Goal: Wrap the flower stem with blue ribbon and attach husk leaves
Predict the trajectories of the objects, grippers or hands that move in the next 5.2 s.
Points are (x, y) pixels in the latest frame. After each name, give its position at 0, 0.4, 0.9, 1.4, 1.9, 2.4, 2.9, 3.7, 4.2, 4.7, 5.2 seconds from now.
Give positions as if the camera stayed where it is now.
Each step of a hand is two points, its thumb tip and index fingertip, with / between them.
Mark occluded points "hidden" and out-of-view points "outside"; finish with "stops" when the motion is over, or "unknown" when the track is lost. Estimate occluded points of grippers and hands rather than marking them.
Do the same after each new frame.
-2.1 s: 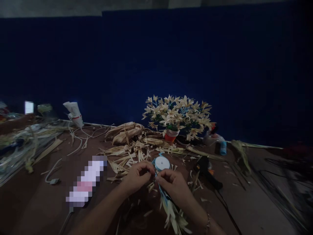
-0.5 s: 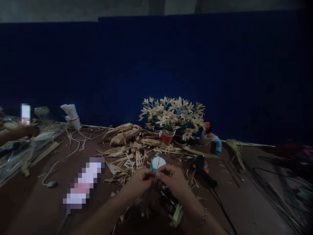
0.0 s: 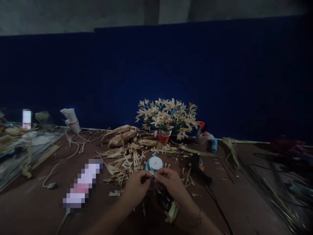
husk flower stem with blue ribbon: (151, 185) (153, 183) (150, 180) (152, 173) (150, 173) (149, 169) (151, 168) (152, 169) stops
black hot glue gun: (199, 168) (199, 168) (199, 168) (199, 168) (199, 168) (199, 168) (202, 162) (169, 178) stops
left hand: (150, 179)/(155, 180) (152, 177)/(154, 180) (151, 169)/(150, 172) (153, 170)/(152, 174) (150, 168)/(152, 169) (150, 169)/(152, 168) (152, 168)/(153, 167) (152, 168)/(154, 168) stops
right hand: (155, 173)/(157, 177) (156, 173)/(157, 178) (158, 176)/(160, 178) (165, 171)/(164, 161) (155, 171)/(155, 172) (188, 171)/(185, 164) (201, 166)/(203, 162) (171, 180)/(168, 177) stops

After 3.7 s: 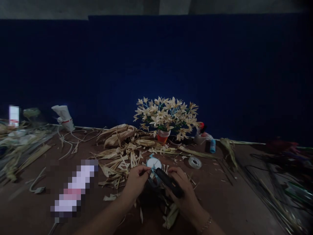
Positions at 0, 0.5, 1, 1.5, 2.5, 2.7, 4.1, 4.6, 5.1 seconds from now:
husk flower stem with blue ribbon: (150, 172) (150, 173) (150, 173) (150, 173) (150, 173) (148, 175) (156, 173) (158, 170) (157, 170)
black hot glue gun: (168, 181) (168, 182) (167, 184) (168, 183) (168, 184) (195, 171) (198, 171) stops
left hand: (150, 170)/(152, 170) (151, 171)/(152, 171) (151, 171)/(153, 172) (151, 171)/(153, 172) (150, 171)/(152, 172) (150, 175)/(151, 175) (153, 170)/(156, 169) (155, 168)/(155, 168) (156, 167)/(156, 167)
right hand: (170, 183)/(167, 180) (171, 185)/(167, 180) (171, 185)/(167, 180) (171, 184)/(167, 181) (168, 188)/(166, 183) (189, 172)/(189, 167) (162, 172)/(158, 171) (162, 168)/(158, 168) (162, 168)/(160, 166)

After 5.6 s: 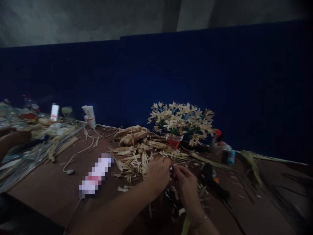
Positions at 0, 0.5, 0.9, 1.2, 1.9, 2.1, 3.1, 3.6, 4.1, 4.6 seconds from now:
husk flower stem with blue ribbon: (171, 170) (171, 169) (171, 169) (163, 173) (155, 178) (155, 179) (151, 190) (153, 193) (150, 186) (150, 188)
black-handled scissors: (172, 202) (172, 202) (172, 202) (172, 202) (172, 202) (172, 202) (205, 212) (191, 208) (188, 193) (171, 187)
left hand: (169, 165)/(169, 166) (170, 165)/(173, 165) (169, 165)/(171, 165) (166, 163)/(168, 163) (165, 165)/(165, 165) (165, 166)/(165, 166) (164, 175)/(164, 173) (167, 181)/(168, 178) (164, 175)/(165, 175) (161, 174)/(162, 174)
right hand: (174, 166)/(173, 169) (174, 164)/(172, 168) (173, 166)/(172, 167) (176, 168)/(174, 170) (180, 204)/(171, 185) (179, 203)/(171, 185) (203, 213)/(196, 201) (191, 205)/(183, 204) (188, 190)/(180, 190) (169, 188)/(165, 190)

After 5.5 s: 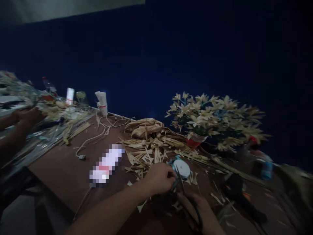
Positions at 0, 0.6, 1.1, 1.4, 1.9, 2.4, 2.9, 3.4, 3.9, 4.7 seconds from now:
husk flower stem with blue ribbon: (169, 188) (173, 184) (175, 184) (176, 185) (176, 185) (175, 185) (176, 187) (169, 194) (170, 199) (168, 188)
black-handled scissors: (184, 195) (186, 194) (187, 194) (187, 192) (186, 192) (187, 192) (187, 192) (198, 191) (205, 185) (191, 195)
left hand: (173, 178)/(176, 177) (175, 177)/(177, 178) (176, 176)/(179, 180) (177, 179)/(181, 181) (177, 181)/(179, 183) (176, 179)/(180, 182) (179, 180)/(183, 183) (185, 182)/(186, 182) (182, 185)/(186, 187) (172, 165)/(170, 162)

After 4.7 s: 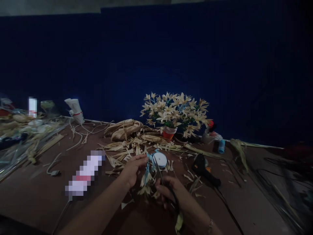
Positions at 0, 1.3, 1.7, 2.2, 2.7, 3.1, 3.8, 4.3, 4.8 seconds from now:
husk flower stem with blue ribbon: (146, 181) (152, 192) (151, 194) (151, 192) (150, 193) (150, 191) (150, 192) (149, 189) (152, 187)
black-handled scissors: (163, 181) hidden (159, 180) (159, 179) (159, 178) (159, 178) (160, 180) (159, 178) (160, 175)
left hand: (148, 159)/(147, 157) (151, 165)/(150, 162) (152, 166)/(153, 165) (154, 169)/(153, 167) (155, 170)/(155, 166) (157, 170)/(157, 167) (158, 171)/(158, 168) (154, 167)/(154, 165) (155, 164)/(156, 162)

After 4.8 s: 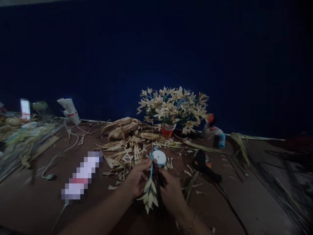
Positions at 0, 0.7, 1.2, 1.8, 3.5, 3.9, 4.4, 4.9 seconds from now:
husk flower stem with blue ribbon: (150, 187) (156, 192) (154, 192) (153, 192) (140, 169) (139, 167) (151, 177) (148, 149)
black-handled scissors: (158, 174) (162, 172) (160, 172) (161, 173) hidden (175, 171) hidden hidden

